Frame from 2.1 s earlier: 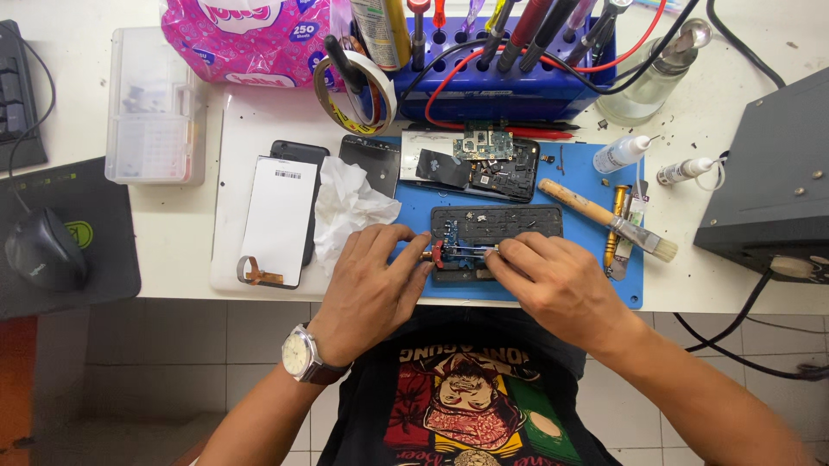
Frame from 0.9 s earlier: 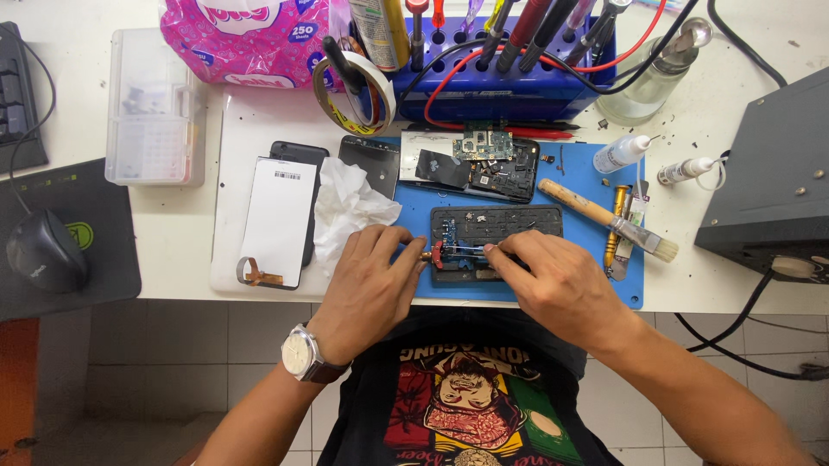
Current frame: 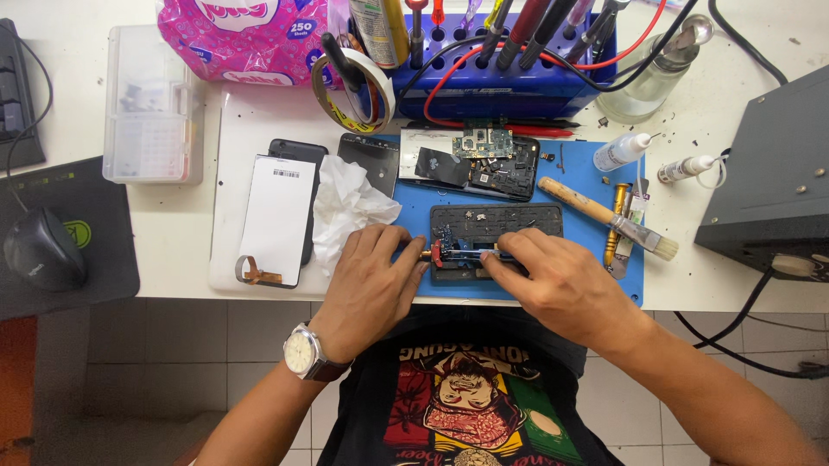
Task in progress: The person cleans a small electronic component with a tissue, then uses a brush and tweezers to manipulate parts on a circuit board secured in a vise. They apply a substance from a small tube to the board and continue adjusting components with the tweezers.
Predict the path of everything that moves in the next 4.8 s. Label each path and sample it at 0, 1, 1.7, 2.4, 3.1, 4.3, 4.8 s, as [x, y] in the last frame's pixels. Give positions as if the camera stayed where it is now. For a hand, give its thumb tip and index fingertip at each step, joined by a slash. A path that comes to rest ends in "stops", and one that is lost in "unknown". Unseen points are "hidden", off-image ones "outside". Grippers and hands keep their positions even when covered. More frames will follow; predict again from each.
right hand: [506, 262]/[493, 261] [496, 279]/[494, 271] [496, 273]/[485, 261] [509, 263]/[489, 252] stops

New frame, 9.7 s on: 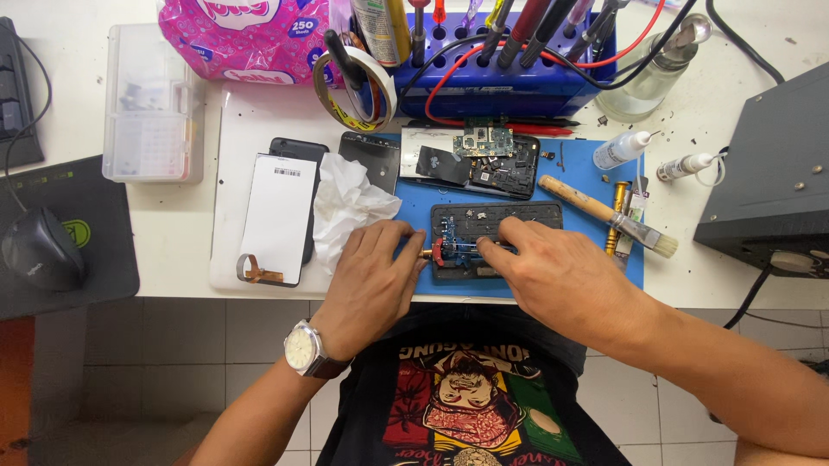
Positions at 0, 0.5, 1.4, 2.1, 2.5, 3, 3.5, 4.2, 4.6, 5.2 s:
right hand: [508, 261]/[488, 248] [507, 263]/[488, 248] [508, 261]/[486, 245] [500, 248]/[492, 236] [504, 246]/[491, 237] [499, 251]/[491, 244] [497, 256]/[491, 252] [493, 251]/[486, 250] stops

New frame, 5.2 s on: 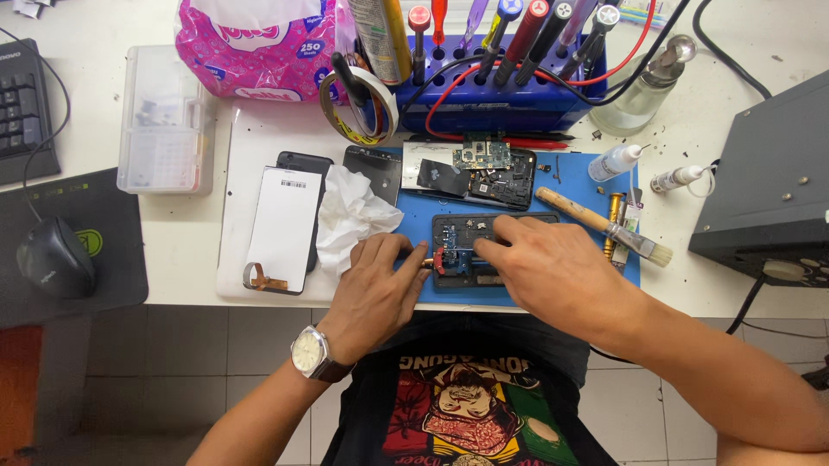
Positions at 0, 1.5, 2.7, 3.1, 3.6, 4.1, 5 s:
blue-handled metal tweezers: [475, 250] [474, 253] [476, 251] [478, 243] [479, 240] [480, 239] [554, 211]
left hand: [426, 269]/[425, 247] [426, 268]/[418, 261] [423, 269]/[420, 258] [427, 273]/[421, 257] [426, 270]/[421, 256] [429, 268]/[424, 250] [477, 249]/[478, 221]
right hand: [498, 258]/[494, 256] [502, 261]/[491, 262] [501, 265]/[493, 255] [500, 257]/[489, 244] [499, 253]/[494, 244] [498, 251]/[497, 245] [578, 235]/[562, 215]

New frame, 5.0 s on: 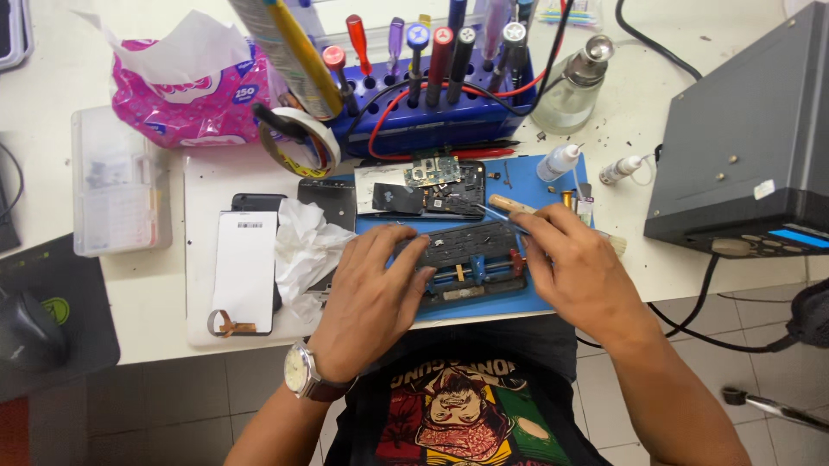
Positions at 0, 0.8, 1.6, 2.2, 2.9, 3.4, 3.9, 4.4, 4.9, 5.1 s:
blue-handled metal tweezers: [503, 217] [518, 219] [467, 264] [618, 320] [507, 275] [369, 262] [337, 269] [342, 278] [395, 252] [377, 238]
small white-nozzled tube with tethered cap: [619, 170] [619, 170] [619, 170] [619, 170] [621, 165] [591, 211] [453, 243] [447, 237] [450, 248] [452, 242]
left hand: [430, 267]/[427, 239] [509, 277]/[503, 240] [457, 248]/[461, 226] [622, 291]/[646, 274] [535, 251]/[544, 226] [398, 240]/[402, 222] [362, 251]/[362, 234] [366, 256]/[365, 242] [398, 257]/[396, 257] [377, 252]/[376, 251]
right hand: [528, 239]/[511, 221] [532, 236]/[527, 220] [454, 269]/[481, 227] [626, 292]/[634, 261] [599, 169]/[655, 128] [588, 208]/[593, 178] [453, 249]/[447, 233] [445, 246]/[441, 230] [439, 260]/[440, 235] [446, 251]/[445, 231]

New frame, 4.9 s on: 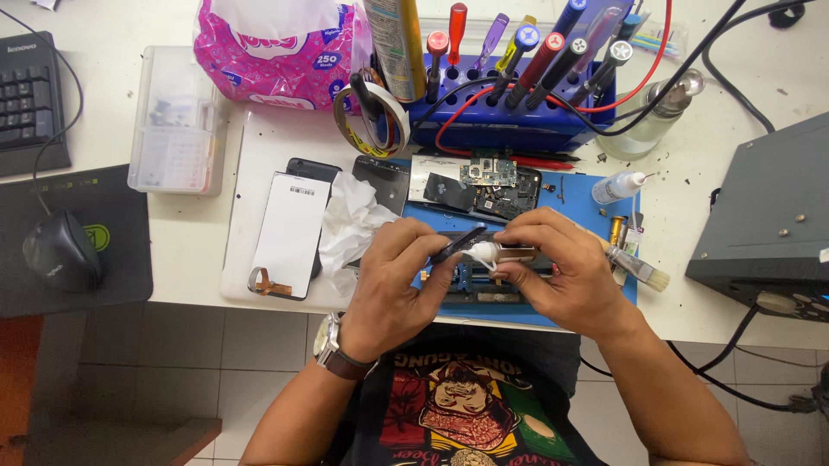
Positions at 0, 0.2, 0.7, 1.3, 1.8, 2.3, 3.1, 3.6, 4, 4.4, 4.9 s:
blue-handled metal tweezers: [455, 247] [438, 231] [446, 218] stops
small white-nozzled tube with tethered cap: [505, 254] [506, 248] [488, 246] stops
left hand: [456, 253]/[454, 253] [435, 244]/[435, 243] [438, 238]/[437, 229] stops
right hand: [493, 264]/[498, 239] [499, 256]/[501, 236] [481, 249]/[480, 237] [476, 248]/[475, 237] stops

